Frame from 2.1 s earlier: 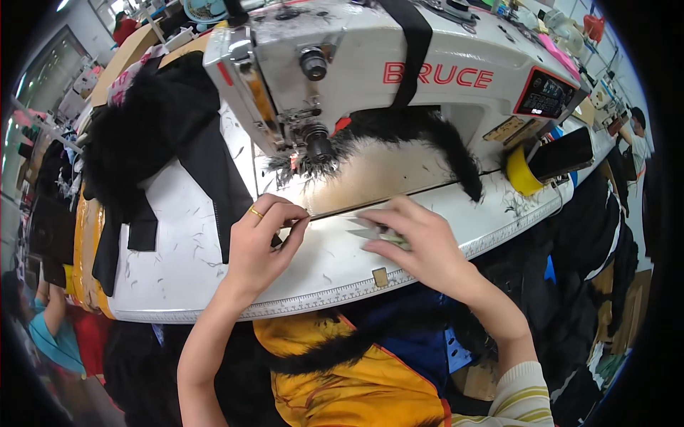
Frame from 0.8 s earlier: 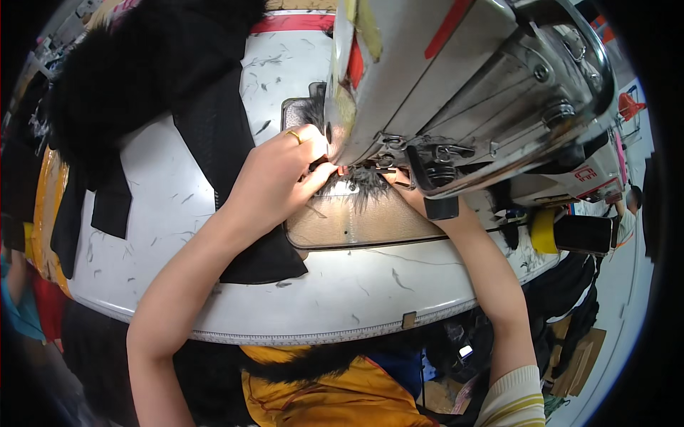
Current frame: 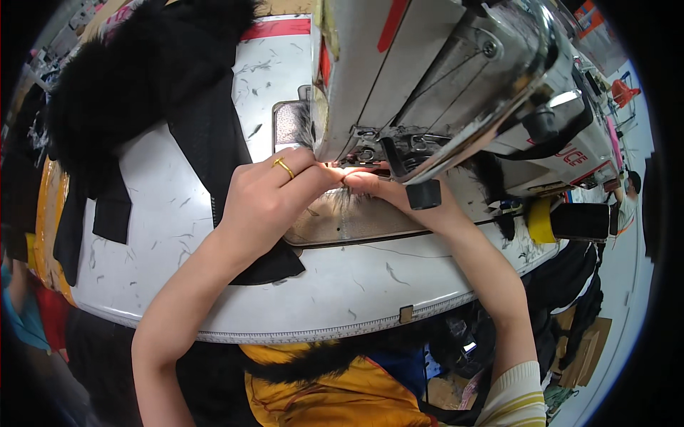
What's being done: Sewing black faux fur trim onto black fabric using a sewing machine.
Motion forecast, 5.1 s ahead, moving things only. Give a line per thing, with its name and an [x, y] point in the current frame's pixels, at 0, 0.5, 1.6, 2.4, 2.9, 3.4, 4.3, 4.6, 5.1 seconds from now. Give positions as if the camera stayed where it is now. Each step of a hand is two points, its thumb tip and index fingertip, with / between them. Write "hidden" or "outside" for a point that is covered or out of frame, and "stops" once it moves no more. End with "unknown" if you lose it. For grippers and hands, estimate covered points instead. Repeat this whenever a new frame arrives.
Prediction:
black faux fur strip: [342, 194] [341, 186] [342, 185] [342, 185] [343, 185] [345, 185] [341, 192] [338, 192] [333, 175]
left hand: [327, 183]/[328, 175] [320, 172]/[308, 160] [320, 173]/[305, 163] [320, 173]/[304, 166] [320, 173]/[304, 164] [324, 172]/[306, 164] [314, 183]/[308, 172] [313, 186]/[308, 175] [305, 168]/[303, 159]
right hand: [349, 183]/[352, 168] [374, 191]/[359, 173] [378, 192]/[391, 192] [376, 193]/[391, 192] [379, 190]/[388, 188] [357, 174]/[353, 161] [366, 187]/[376, 182] [363, 189]/[359, 177] [365, 177]/[372, 162]

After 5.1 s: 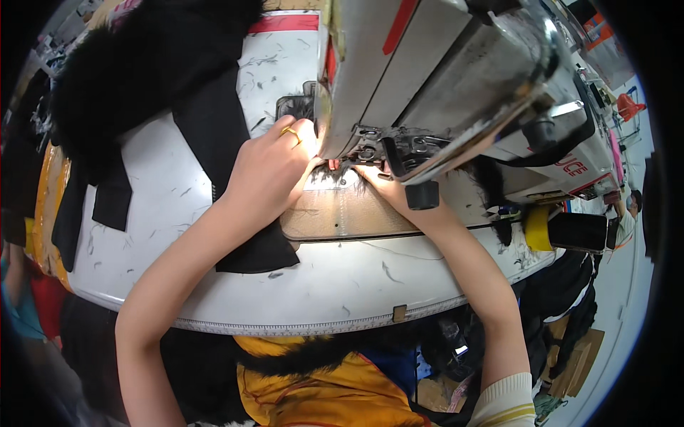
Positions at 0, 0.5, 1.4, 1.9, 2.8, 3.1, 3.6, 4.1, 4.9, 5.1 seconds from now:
black faux fur strip: [333, 171] [322, 121] [405, 209] [236, 230] [277, 226] [271, 245] [262, 242] [252, 251] [273, 161] [292, 73]
black long-sleeved garment: [173, 91] [173, 91] [172, 75] [153, 77] [145, 81] [155, 74] [160, 57] [160, 62] [154, 85] [153, 71]
left hand: [307, 162]/[305, 154] [286, 138]/[282, 119] [279, 273]/[283, 241] [206, 242]/[205, 216] [291, 302]/[288, 250] [271, 291]/[270, 261] [253, 275]/[258, 262] [251, 276]/[246, 257] [244, 205]/[254, 195] [294, 132]/[301, 126]
right hand: [365, 175]/[373, 160] [369, 155]/[374, 141] [404, 245]/[401, 231] [290, 272]/[273, 245] [314, 280]/[304, 274] [315, 288]/[294, 275] [283, 284]/[263, 269] [273, 260]/[260, 239] [368, 215]/[346, 201] [360, 185]/[351, 173]

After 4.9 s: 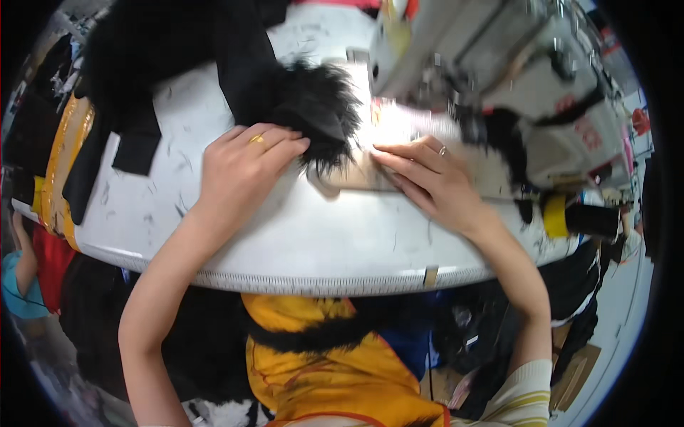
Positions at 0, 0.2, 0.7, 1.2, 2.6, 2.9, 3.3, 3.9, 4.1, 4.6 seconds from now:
black faux fur strip: [315, 115] [337, 40] [347, 44] [366, 130] [330, 60] [370, 153] [364, 162] [375, 152] [360, 144] [361, 142]
black long-sleeved garment: [187, 48] [190, 19] [199, 18] [223, 11] [220, 14] [221, 13] [226, 12] [222, 13] [213, 14] [220, 11]
left hand: [281, 157]/[293, 147] [336, 94]/[343, 88] [347, 97]/[357, 93] [344, 152]/[355, 138] [333, 111]/[338, 99] [325, 163]/[319, 136] [353, 198]/[360, 181] [342, 138]/[348, 137] [315, 119]/[330, 112] [334, 121]/[344, 118]
right hand: [402, 180]/[383, 162] [396, 149]/[387, 139] [413, 121]/[412, 115] [410, 173]/[382, 152] [410, 143]/[409, 140] [399, 152]/[406, 144] [395, 166]/[397, 169] [410, 142]/[410, 138] [406, 147]/[408, 148] [408, 146]/[408, 143]

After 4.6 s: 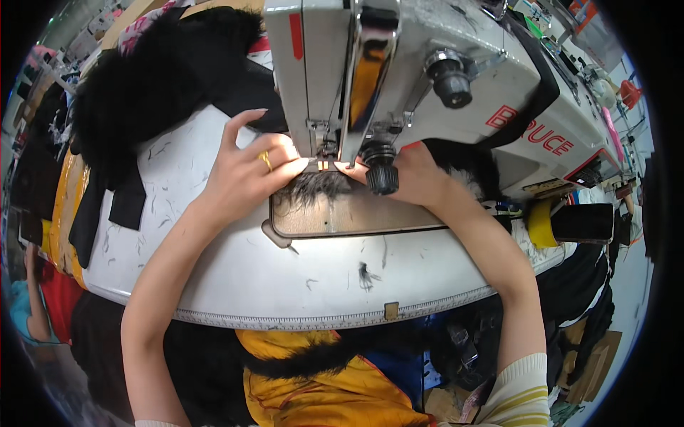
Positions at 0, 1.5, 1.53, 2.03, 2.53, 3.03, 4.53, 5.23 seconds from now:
left hand: [288, 172]/[296, 168] [280, 178]/[284, 177] [278, 176]/[284, 174] [286, 180]/[293, 180] [278, 176]/[279, 179] [277, 172]/[281, 172] [283, 181]/[291, 176] [285, 174]/[290, 171]
right hand: [367, 183]/[366, 180] [360, 189]/[365, 184] [359, 189]/[362, 183] [379, 183]/[355, 177] [364, 185]/[370, 169] [371, 182]/[377, 180] [376, 184]/[384, 186] [369, 178]/[378, 180]

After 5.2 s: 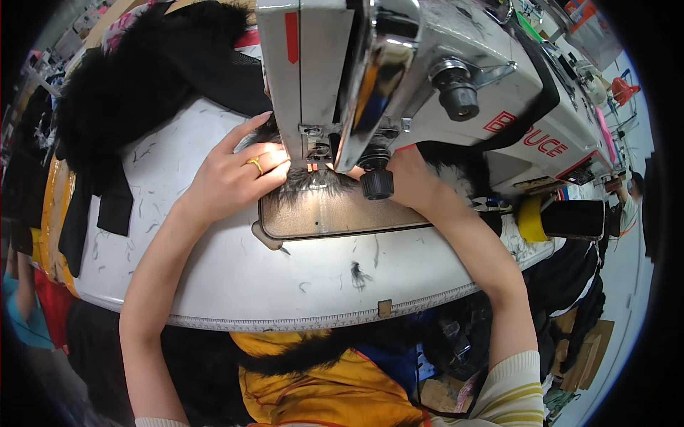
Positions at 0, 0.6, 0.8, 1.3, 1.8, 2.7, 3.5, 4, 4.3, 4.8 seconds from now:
black faux fur strip: [312, 184] [312, 183] [315, 182] [313, 174] [308, 196] [304, 167] [165, 156] [163, 192] stops
black long-sleeved garment: [162, 77] [163, 76] [163, 79] [164, 77] [158, 78] [161, 74] [150, 87] [141, 98] stops
black faux fur strip: [454, 158] [454, 158] [454, 158] [454, 158] [454, 158] [454, 158] [454, 158] [429, 152] [410, 144] [331, 180]
left hand: [272, 173]/[277, 170] [278, 174]/[291, 168] [278, 175]/[287, 172] [275, 173]/[285, 170] [283, 197]/[292, 184] [267, 173]/[289, 164] [218, 196]/[220, 152] [262, 199]/[270, 177] [254, 183]/[269, 162] [274, 168]/[284, 142]
right hand: [358, 175]/[367, 177] [356, 177]/[366, 177] [360, 181]/[370, 182] [365, 175]/[371, 173] [339, 193]/[337, 187] [373, 180]/[378, 179] [394, 146]/[389, 137] [439, 164]/[441, 140] [439, 144]/[437, 118] [387, 178]/[373, 170]

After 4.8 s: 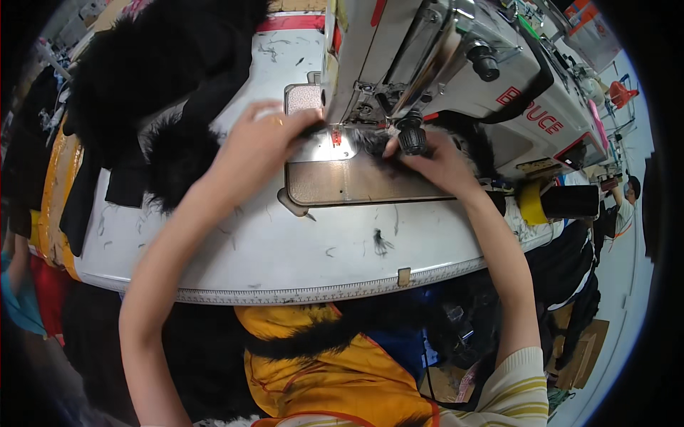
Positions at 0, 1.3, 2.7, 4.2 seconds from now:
black faux fur strip: [369, 140] [347, 160] [321, 121] [202, 219]
left hand: [297, 142]/[308, 118] [322, 169]/[325, 153] [277, 195]/[274, 139] [225, 244]/[222, 200]
right hand: [402, 156]/[388, 149] [354, 167]/[352, 150] [391, 140]/[368, 128] [267, 247]/[247, 232]

